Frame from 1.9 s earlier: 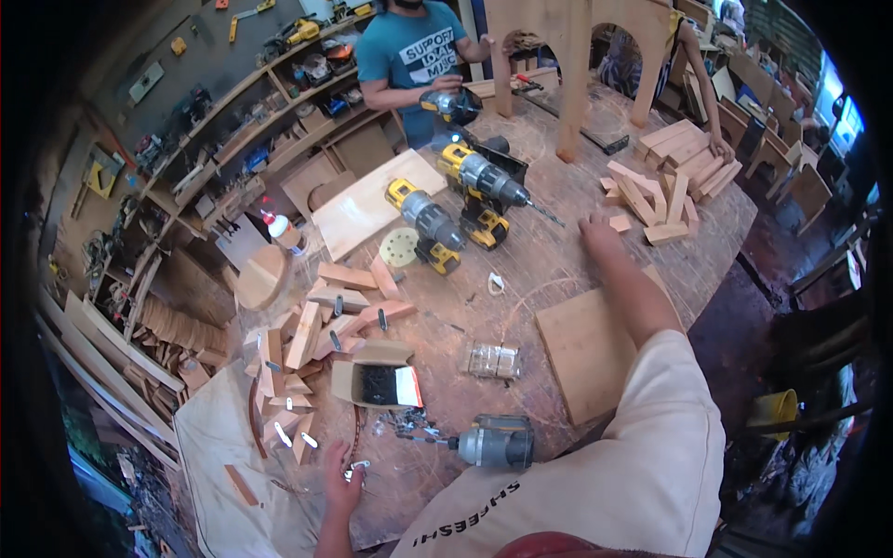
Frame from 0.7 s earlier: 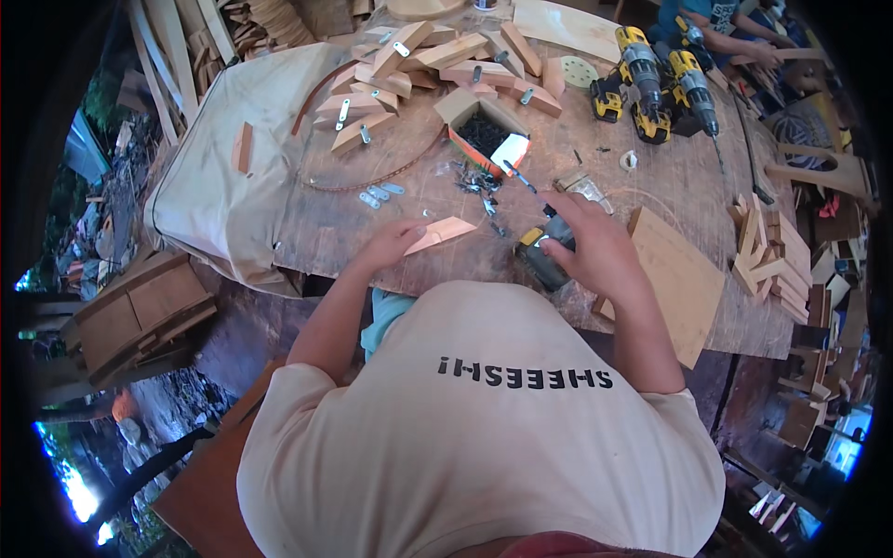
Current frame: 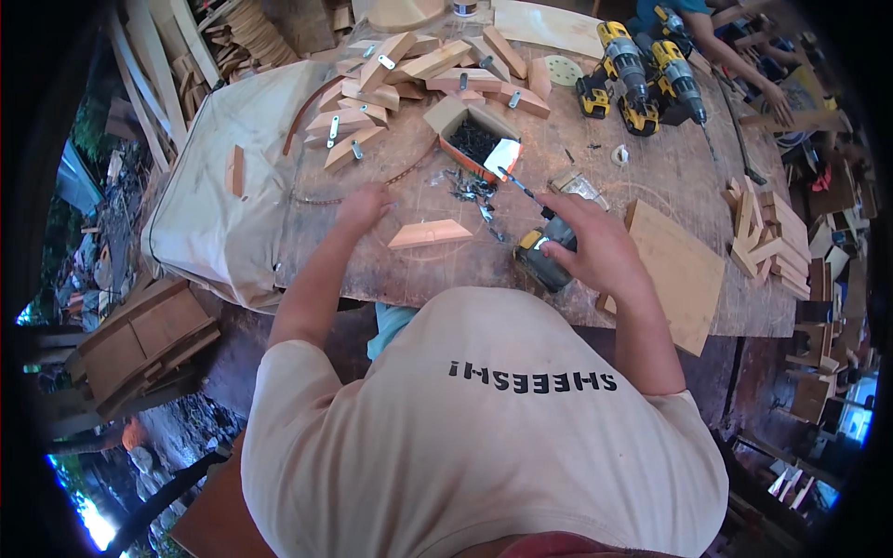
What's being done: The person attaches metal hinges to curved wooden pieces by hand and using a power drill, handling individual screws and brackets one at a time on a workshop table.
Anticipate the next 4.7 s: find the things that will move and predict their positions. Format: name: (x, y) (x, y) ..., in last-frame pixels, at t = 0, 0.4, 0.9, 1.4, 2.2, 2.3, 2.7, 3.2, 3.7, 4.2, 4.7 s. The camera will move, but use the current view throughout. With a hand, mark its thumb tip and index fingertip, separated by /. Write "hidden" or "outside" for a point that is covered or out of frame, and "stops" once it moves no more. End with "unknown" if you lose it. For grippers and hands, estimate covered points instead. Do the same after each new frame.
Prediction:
small flat metal bracket: hidden hidden (505, 193) (526, 224) (529, 220) (528, 221) (529, 224) (531, 226) (527, 222) (529, 228) (534, 230)
left hand: (391, 205)/(389, 195) (410, 173)/(408, 174) (506, 188)/(524, 197) (527, 235)/(537, 235) (534, 238)/(543, 237) (534, 237)/(542, 237) (538, 237)/(548, 236) (533, 245)/(544, 241) (527, 242)/(543, 237) stops
right hand: (550, 242)/(547, 195) (551, 242)/(551, 198) (542, 215)/(544, 196) (532, 221)/(535, 209) (541, 218)/(544, 208) (542, 218)/(544, 205) (543, 213)/(544, 204) (544, 217)/(552, 210) (544, 218)/(548, 203) (545, 219)/(552, 214) (548, 223)/(557, 217)

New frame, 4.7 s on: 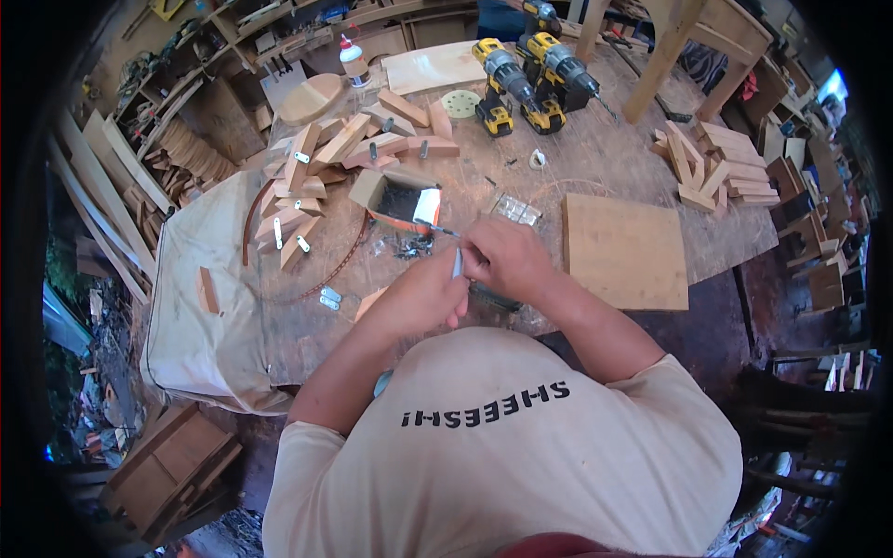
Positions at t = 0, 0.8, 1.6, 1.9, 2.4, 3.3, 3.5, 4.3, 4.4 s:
small flat metal bracket: (458, 264) (446, 250) (443, 272) (443, 262) hidden hidden hidden (386, 312) (385, 313)
left hand: (458, 281)/(470, 271) (453, 267)/(460, 259) (396, 225)/(415, 227) (439, 239)/(422, 244) (386, 247)/(376, 251) (348, 234)/(354, 252) (376, 279)/(386, 282) (400, 313)/(406, 305) (398, 315)/(403, 306)
right hand: (471, 252)/(475, 244) (468, 266)/(472, 256) (471, 264)/(473, 254) (469, 259)/(469, 246) (466, 254)/(456, 236) (465, 259)/(457, 243) stops

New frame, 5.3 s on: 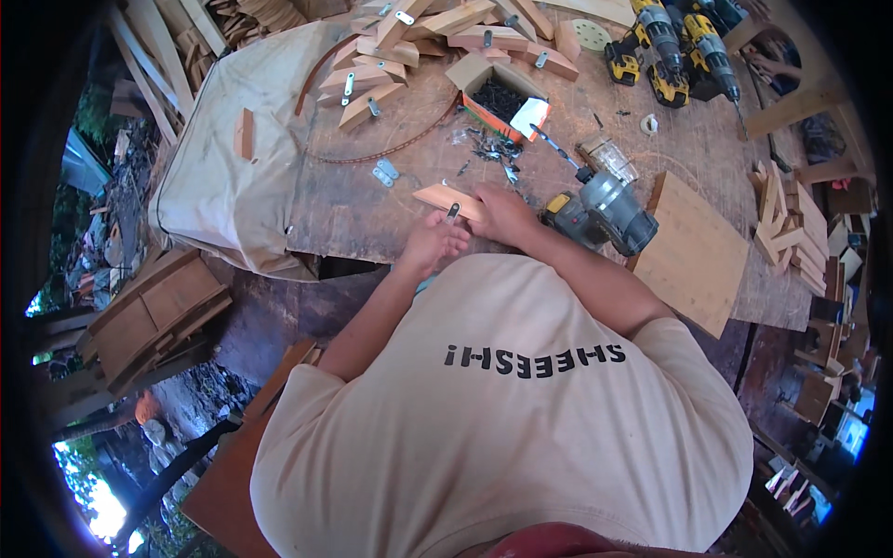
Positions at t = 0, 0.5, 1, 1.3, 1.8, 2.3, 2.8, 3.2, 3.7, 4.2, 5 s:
grey and yellow cordless impact driver: (603, 212) (603, 212) (603, 212) (603, 212) (603, 212) (603, 212) (619, 182) (643, 130) (624, 199) (614, 217) (622, 219)
left hand: (452, 221)/(459, 216) (450, 221)/(458, 219) (453, 218)/(461, 220) (455, 216)/(463, 215) (456, 202)/(455, 216) (413, 172)/(416, 186) (496, 114)/(499, 110) (496, 118)/(496, 114) (498, 113)/(506, 110) (498, 126)/(516, 122) (504, 112)/(523, 120)
right hand: (475, 220)/(480, 198) (475, 222)/(481, 200) (476, 223)/(481, 199) (478, 222)/(482, 200) (476, 228)/(480, 202) (517, 244)/(512, 218) (610, 274)/(613, 250) (579, 251)/(594, 208) (567, 245)/(568, 212) (572, 230)/(577, 208) (559, 220)/(560, 196)

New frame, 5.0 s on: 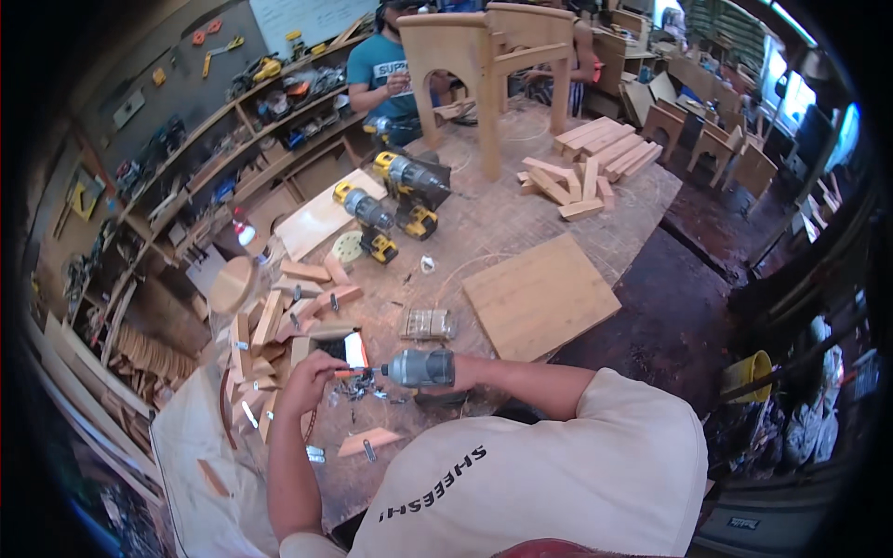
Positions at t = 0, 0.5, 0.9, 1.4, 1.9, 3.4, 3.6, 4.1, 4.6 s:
grey and yellow cordless impact driver: (423, 371) (426, 369) (402, 381) (349, 410) (336, 419) (336, 423) (337, 425) (329, 433) (326, 431)
small flat metal bracket: (370, 451) (370, 451) (370, 451) (370, 449) (373, 447) (372, 449) (374, 447) (359, 465) (359, 465)
small black screw: (339, 370) (342, 368) (351, 402) (363, 440) (363, 441) (354, 452) hidden hidden hidden
left hand: (332, 369)/(344, 363) (336, 369)/(341, 365) (335, 410)/(339, 403) (359, 445)/(363, 428) (363, 444)/(364, 428) (361, 436)/(362, 431) (363, 436)/(364, 427) (318, 422)/(323, 405) (317, 424)/(320, 407)
right hand: (427, 393)/(414, 379) (428, 390)/(416, 376) (421, 397)/(398, 381) (376, 411)/(379, 400) (364, 415)/(372, 400) stops

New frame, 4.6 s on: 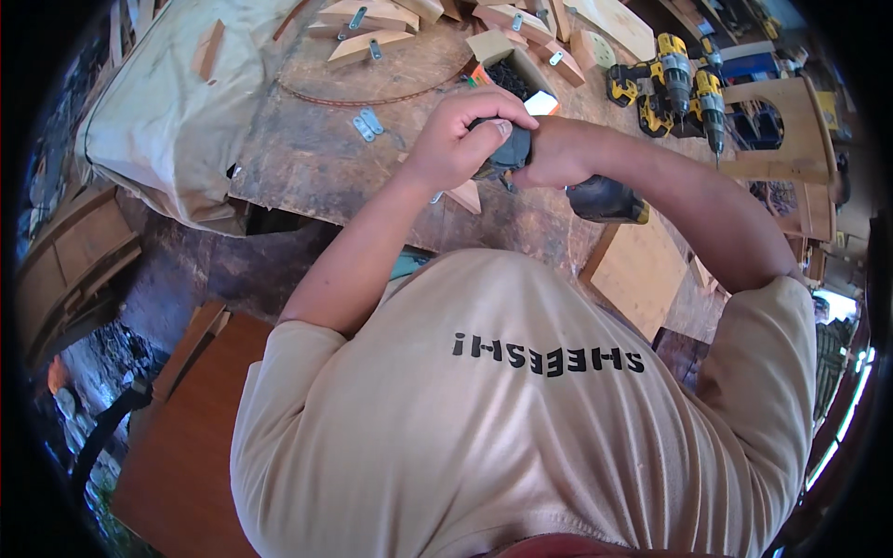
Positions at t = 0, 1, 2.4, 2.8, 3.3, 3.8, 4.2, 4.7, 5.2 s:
grey and yellow cordless impact driver: (511, 151) (502, 147) (483, 153) (538, 155) (593, 211) (579, 232) (589, 224) (590, 237) (581, 223)
mitred wooden block: (465, 194) (465, 194) (439, 174) (443, 173) (436, 173) (370, 69) outside outside outside
small flat metal bracket: (435, 198) (435, 198) (439, 187) (441, 179) (437, 179) (364, 76) (354, 55) (345, 36) (338, 21)
small black screw: hidden hidden (447, 177) (447, 170) (436, 175) (357, 73) hidden hidden hidden
left hand: (498, 128)/(526, 123) (485, 130)/(512, 123) (436, 185)/(442, 192) (438, 177)/(441, 186) (435, 174)/(434, 197) (359, 79)/(369, 92) outside/(363, 6) (362, 2)/(336, 14) (347, 6)/(329, 19)
right hand: (517, 177)/(533, 170) (506, 174)/(529, 173) (508, 178)/(500, 158) (536, 176)/(527, 150) (561, 217)/(569, 200) (548, 224)/(560, 212) (566, 220)/(580, 216) (559, 221)/(574, 213) (542, 217)/(569, 196)

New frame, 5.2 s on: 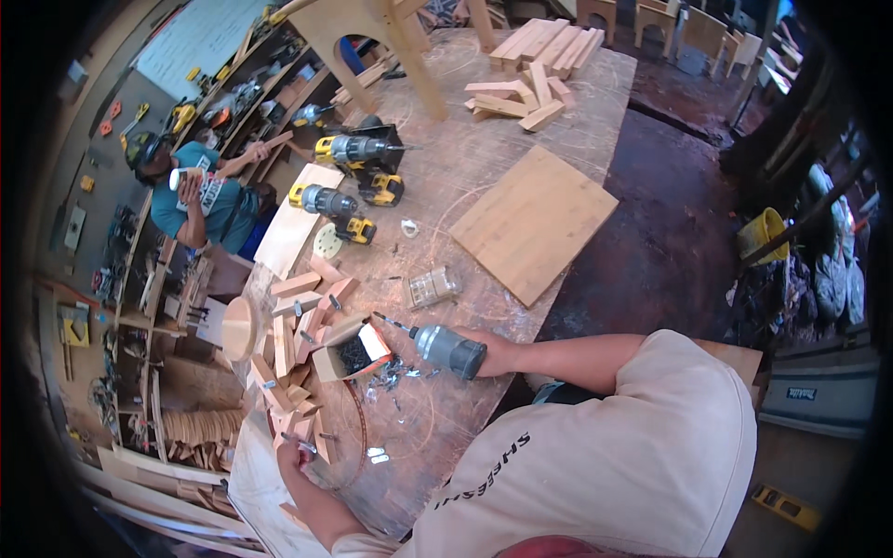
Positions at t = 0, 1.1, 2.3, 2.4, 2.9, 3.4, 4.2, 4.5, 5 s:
grey and yellow cordless impact driver: (449, 352) (465, 367) (465, 367) (465, 367) (451, 363) (462, 348) (452, 349) stops
mitred wooden block: (541, 116) (546, 112) (317, 379) (319, 421) (433, 437) (420, 408) stops
left hand: (293, 429)/(301, 441) (380, 427)/(386, 429) (377, 417)/(361, 375) (381, 434)/(352, 376) (437, 439)/(429, 410) (416, 405)/(413, 398) (364, 358)/(366, 352) (363, 359)/(362, 357) (371, 352)/(371, 349)
right hand: (454, 364)/(440, 333) (528, 132)/(527, 121) (374, 362)/(327, 287) (381, 408)/(322, 339) (439, 371)/(393, 338) (440, 343)/(410, 308) (440, 350)/(411, 316) stops

